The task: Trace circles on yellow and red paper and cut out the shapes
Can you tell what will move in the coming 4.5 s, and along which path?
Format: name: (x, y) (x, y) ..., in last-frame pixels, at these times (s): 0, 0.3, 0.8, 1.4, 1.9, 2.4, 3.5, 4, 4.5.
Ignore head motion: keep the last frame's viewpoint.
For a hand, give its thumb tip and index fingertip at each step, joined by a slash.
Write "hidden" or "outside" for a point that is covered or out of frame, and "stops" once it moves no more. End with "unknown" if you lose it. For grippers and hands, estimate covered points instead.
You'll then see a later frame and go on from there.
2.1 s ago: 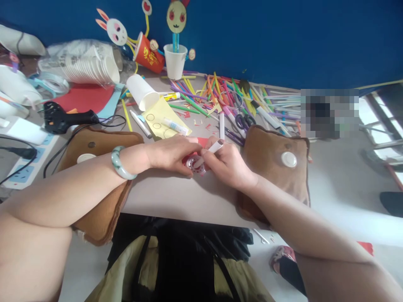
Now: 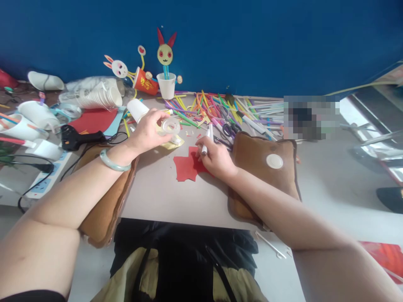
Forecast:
white marker pen: (205, 146) (204, 143) (200, 142) (197, 144) stops
clear tape roll: (171, 127) (162, 118) (164, 120) (164, 119) (165, 119) (165, 125) (165, 125) (165, 125) (162, 131)
left hand: (170, 135)/(168, 118) (163, 125)/(160, 111) (162, 127)/(164, 113) (160, 126)/(162, 112) (159, 122)/(162, 112) (150, 98)/(155, 106) (165, 132)/(164, 117) (159, 142)/(173, 132) (162, 134)/(166, 134)
right hand: (203, 152)/(194, 146) (201, 153)/(194, 149) (195, 154)/(191, 152) (192, 157)/(189, 154) stops

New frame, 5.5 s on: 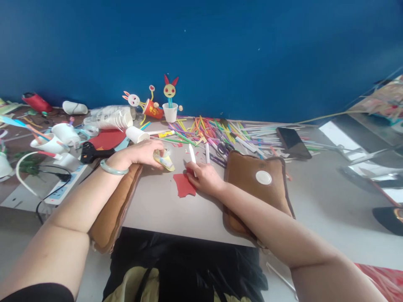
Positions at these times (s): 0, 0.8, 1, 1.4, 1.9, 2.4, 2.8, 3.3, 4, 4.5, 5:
white marker pen: (193, 158) (194, 158) (194, 156) (197, 156) (197, 156) (194, 167) (192, 167) (199, 167) (194, 157) (161, 130) (115, 127)
yellow paper with traced circles: (166, 162) (155, 159) stops
left hand: (164, 164)/(162, 156) (155, 140)/(157, 141) (154, 140)/(157, 142) (160, 135)/(162, 136) (173, 157)/(175, 157) (173, 155)/(175, 156) (175, 157)/(177, 159) (182, 167)/(181, 167) (179, 151)/(178, 149) (150, 124)/(151, 125) (126, 130)/(127, 125)
right hand: (189, 173)/(186, 169) (190, 171)/(186, 169) (191, 170)/(186, 168) (191, 171)/(187, 165) (192, 162)/(187, 153) (194, 167)/(188, 164) (193, 168)/(187, 165) (191, 163)/(191, 169) (192, 160)/(192, 159) (191, 169)/(188, 169) (187, 174)/(185, 175)

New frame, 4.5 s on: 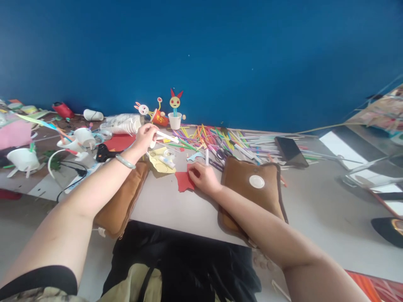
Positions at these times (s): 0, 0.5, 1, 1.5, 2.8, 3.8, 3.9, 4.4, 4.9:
red paper piece: (184, 180) (184, 180) (185, 184) (188, 180) (187, 161) (178, 144) (185, 146) (199, 148) (188, 134)
white marker pen: (166, 136) (126, 131) hidden hidden (134, 149) stops
black-handled scissors: (222, 154) (222, 154) (222, 154) hidden (224, 154) (209, 144) (209, 144) (216, 146) (228, 147)
left hand: (156, 130)/(157, 131) (136, 134)/(137, 130) (179, 176)/(182, 172) (180, 179)/(180, 171) (180, 160)/(183, 155) (179, 146)/(179, 137) (182, 149)/(184, 139) (194, 158)/(196, 152) (189, 148)/(189, 148)
right hand: (190, 171)/(188, 172) (187, 176)/(185, 177) (187, 179)/(184, 178) (197, 171)/(197, 169) (223, 155)/(227, 154) (200, 151)/(211, 155) (200, 152)/(209, 156) (205, 156)/(218, 159) (205, 155)/(211, 157)

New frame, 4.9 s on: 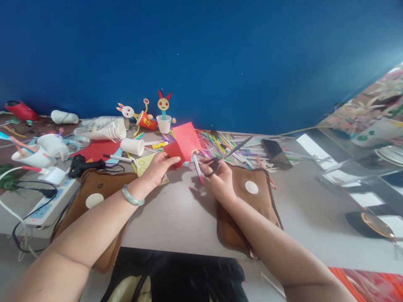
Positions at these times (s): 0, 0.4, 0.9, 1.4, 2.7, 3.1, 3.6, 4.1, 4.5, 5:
red paper piece: (183, 144) (166, 133) (173, 144) (179, 145) (178, 144) (177, 145) (177, 145) stops
black-handled scissors: (225, 157) (193, 173) (188, 176) (189, 172) stops
left hand: (183, 158)/(183, 156) (172, 145)/(171, 145) (178, 153)/(178, 151) (182, 157)/(182, 152) stops
right hand: (201, 164)/(206, 166) (186, 183)/(195, 182) (186, 185)/(191, 189) (188, 182)/(192, 189) stops

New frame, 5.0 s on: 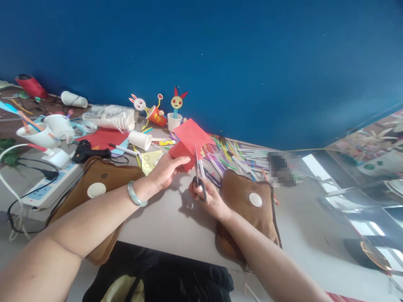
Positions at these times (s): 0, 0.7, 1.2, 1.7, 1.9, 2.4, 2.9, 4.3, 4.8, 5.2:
red paper piece: (190, 143) (192, 143) (193, 142) (194, 142) (194, 143) (195, 143) (196, 145) (198, 149) stops

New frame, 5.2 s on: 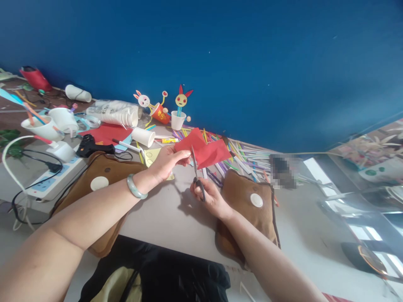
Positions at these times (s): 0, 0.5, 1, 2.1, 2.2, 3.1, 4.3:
red paper piece: (202, 148) (202, 149) (202, 150) (200, 154) stops

